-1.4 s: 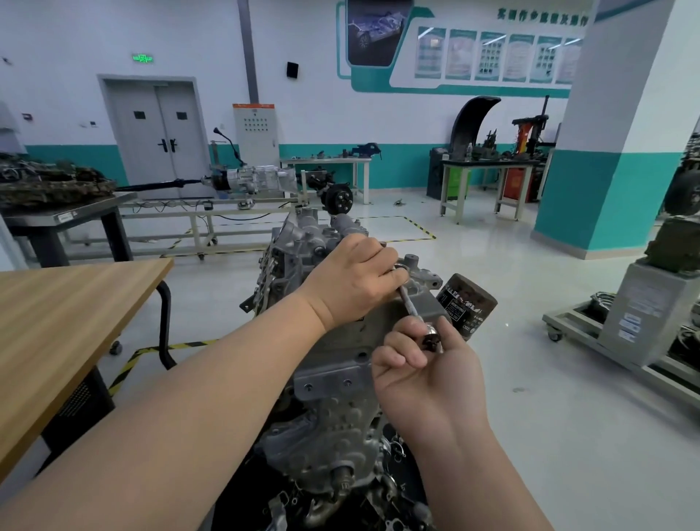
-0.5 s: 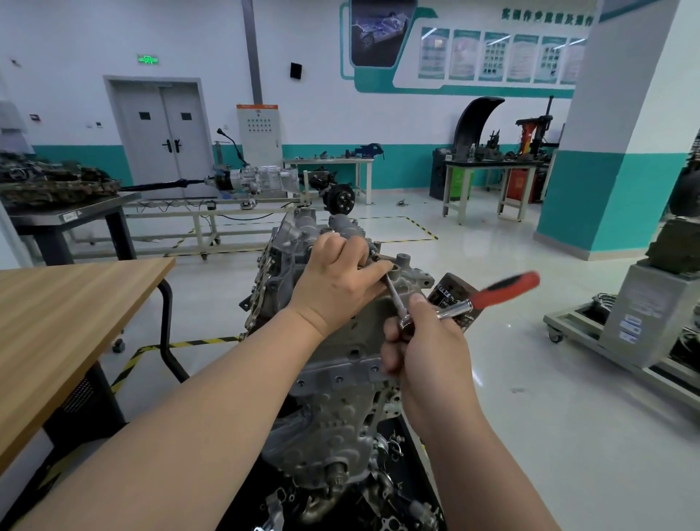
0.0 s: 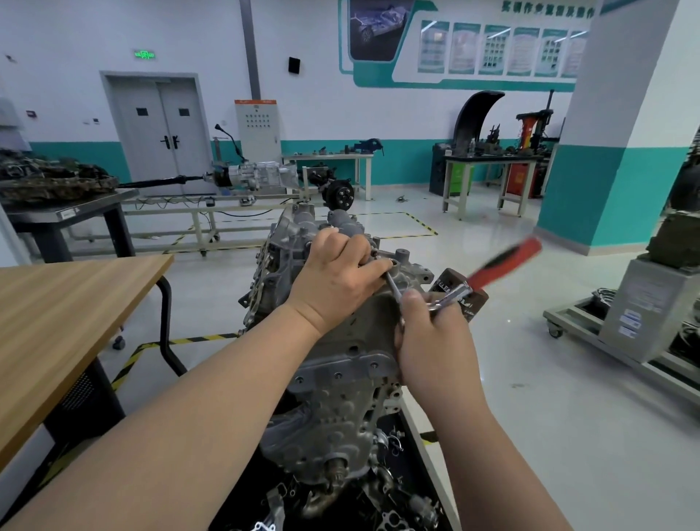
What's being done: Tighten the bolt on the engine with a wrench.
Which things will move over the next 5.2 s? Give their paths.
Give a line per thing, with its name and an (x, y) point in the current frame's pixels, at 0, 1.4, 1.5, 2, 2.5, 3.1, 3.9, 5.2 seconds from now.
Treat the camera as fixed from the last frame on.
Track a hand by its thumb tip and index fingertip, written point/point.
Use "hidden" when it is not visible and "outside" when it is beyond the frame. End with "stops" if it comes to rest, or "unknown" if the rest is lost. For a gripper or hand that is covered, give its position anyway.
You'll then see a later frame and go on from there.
red-handled ratchet wrench with extension: (460, 291) (449, 281) (418, 274) (407, 329) (457, 301) (462, 302) (439, 272) (426, 269)
right hand: (411, 287)/(402, 310) (403, 284)/(408, 303) (389, 285)/(411, 288) (408, 300)/(389, 313) (404, 288)/(390, 319) (414, 282)/(398, 297) (396, 279)/(400, 292) (392, 284)/(408, 283)

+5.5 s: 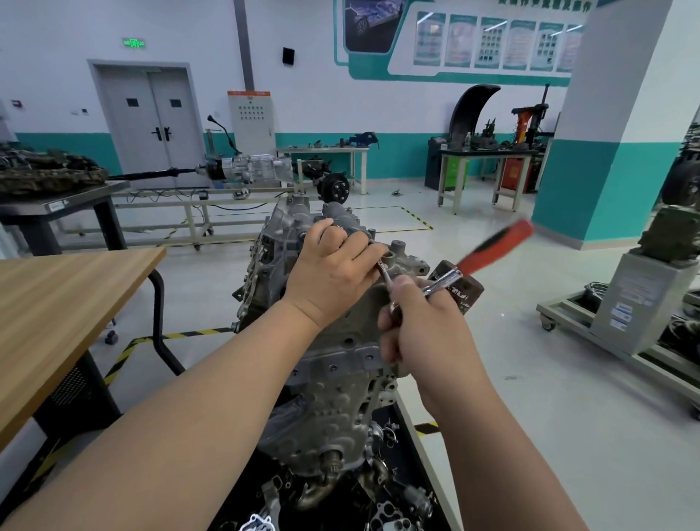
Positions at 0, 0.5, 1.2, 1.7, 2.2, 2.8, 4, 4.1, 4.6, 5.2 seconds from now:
red-handled ratchet wrench with extension: (450, 277) (416, 308) (445, 259) (407, 319) (453, 311) (447, 266) (417, 256) (435, 258) (415, 317) (450, 277)
right hand: (402, 274)/(394, 294) (417, 279)/(388, 286) (400, 275)/(410, 289) (411, 297)/(392, 308) (406, 284)/(385, 307) (401, 269)/(404, 289) (392, 270)/(412, 271) (400, 268)/(408, 285) (418, 292)/(397, 307) (400, 280)/(399, 301)

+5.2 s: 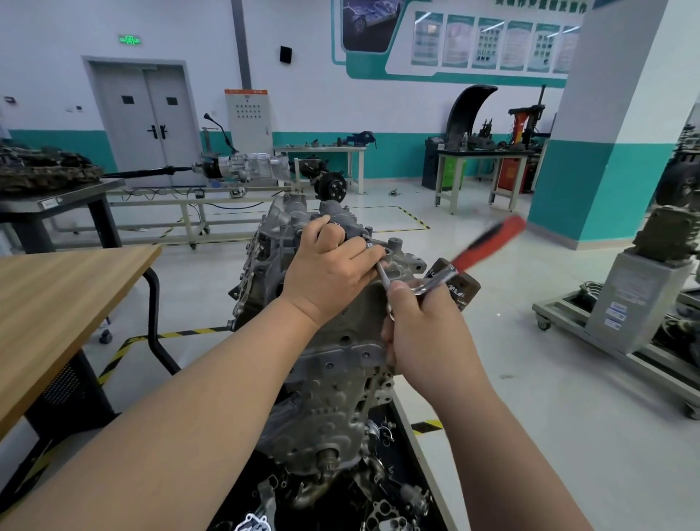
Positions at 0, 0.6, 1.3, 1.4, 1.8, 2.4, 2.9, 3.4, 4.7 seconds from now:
red-handled ratchet wrench with extension: (446, 274) (457, 300) (422, 251) (419, 247) (452, 303) (454, 292) (451, 265) (447, 315) (439, 264)
right hand: (397, 277)/(395, 297) (412, 279)/(392, 293) (388, 268)/(401, 275) (387, 264)/(400, 274) (411, 274)/(380, 287) (405, 280)/(390, 289) (407, 263)/(398, 270) (410, 282)/(381, 293) (392, 268)/(394, 291)

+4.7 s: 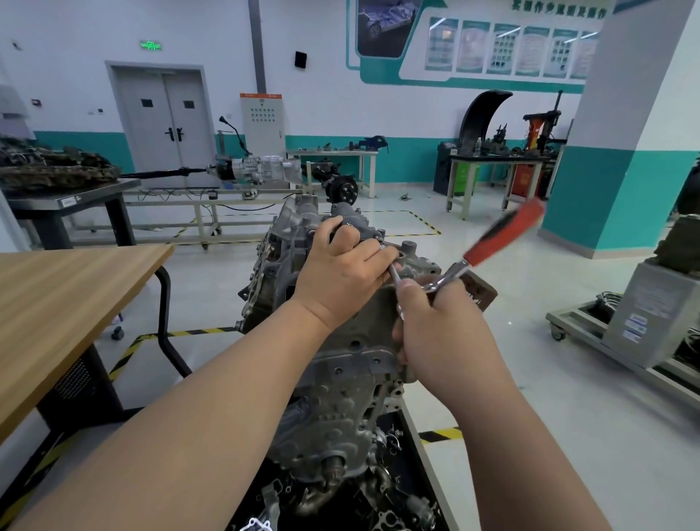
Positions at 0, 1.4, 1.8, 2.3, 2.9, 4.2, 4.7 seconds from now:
red-handled ratchet wrench with extension: (457, 268) (438, 250) (469, 324) (428, 318) (466, 308) (428, 247) (464, 254)
left hand: (387, 245)/(383, 244) (383, 244)/(380, 240) (385, 251)/(382, 237) (386, 248)/(401, 282) (398, 259)/(398, 284) (399, 261)/(383, 283) (401, 255)/(395, 279)
right hand: (407, 272)/(408, 296) (405, 264)/(419, 274) (425, 279)/(396, 285) (434, 297)/(416, 297) (420, 277)/(381, 296) (407, 269)/(426, 270) (419, 259)/(410, 274)

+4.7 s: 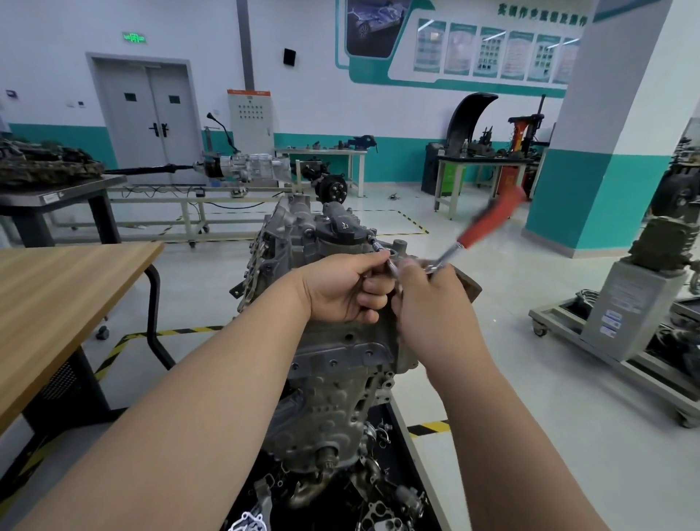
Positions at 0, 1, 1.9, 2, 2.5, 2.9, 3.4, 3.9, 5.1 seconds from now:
red-handled ratchet wrench with extension: (452, 252) (435, 250) (462, 303) (462, 274) (464, 272) (418, 303) (453, 264) (460, 302) (459, 317)
left hand: (393, 252)/(388, 276) (396, 247)/(404, 268) (396, 258)/(414, 288) (397, 259)/(422, 282) (393, 255)/(399, 288) (397, 262)/(411, 288) (395, 255)/(413, 283) (394, 258)/(411, 288) (395, 259)/(407, 287)
right hand: (410, 256)/(402, 270) (407, 264)/(423, 266) (420, 275)/(396, 285) (419, 269)/(408, 290) (417, 257)/(393, 278) (419, 283)/(398, 279) (412, 265)/(398, 284) (420, 274)/(394, 278) (413, 278)/(393, 276)

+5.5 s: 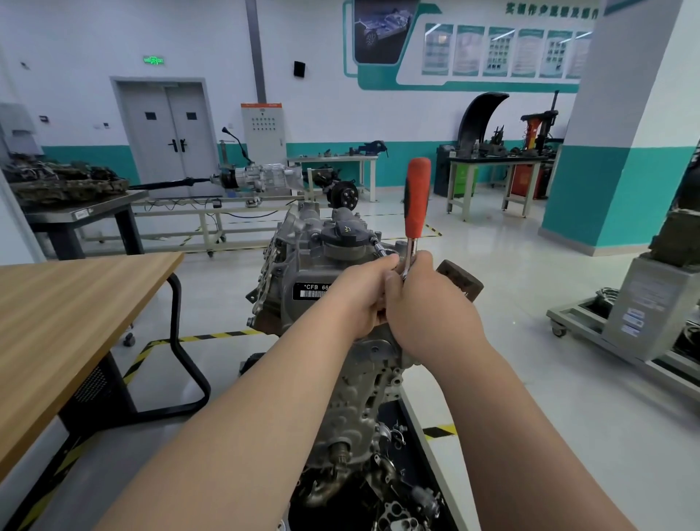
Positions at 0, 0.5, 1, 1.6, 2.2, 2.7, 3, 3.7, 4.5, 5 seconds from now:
red-handled ratchet wrench with extension: (411, 246) (453, 308) (451, 294) (449, 259) (451, 276) (452, 258) (413, 291) (411, 237) (453, 303) (405, 239)
left hand: (404, 259)/(416, 269) (395, 261)/(397, 296) (398, 256)/(392, 274) (400, 255)/(403, 281) (400, 259)/(401, 276) (396, 250)/(406, 279) (394, 254)/(400, 272) (398, 255)/(407, 267) (391, 252)/(395, 277) (398, 251)/(407, 265)
right hand: (394, 263)/(410, 267) (405, 277)/(394, 279) (410, 267)/(389, 279) (408, 256)/(394, 275) (407, 268)/(389, 293) (409, 258)/(396, 276) (414, 276)/(400, 267) (398, 255)/(406, 265) (409, 268)/(391, 267) (389, 255)/(399, 264)

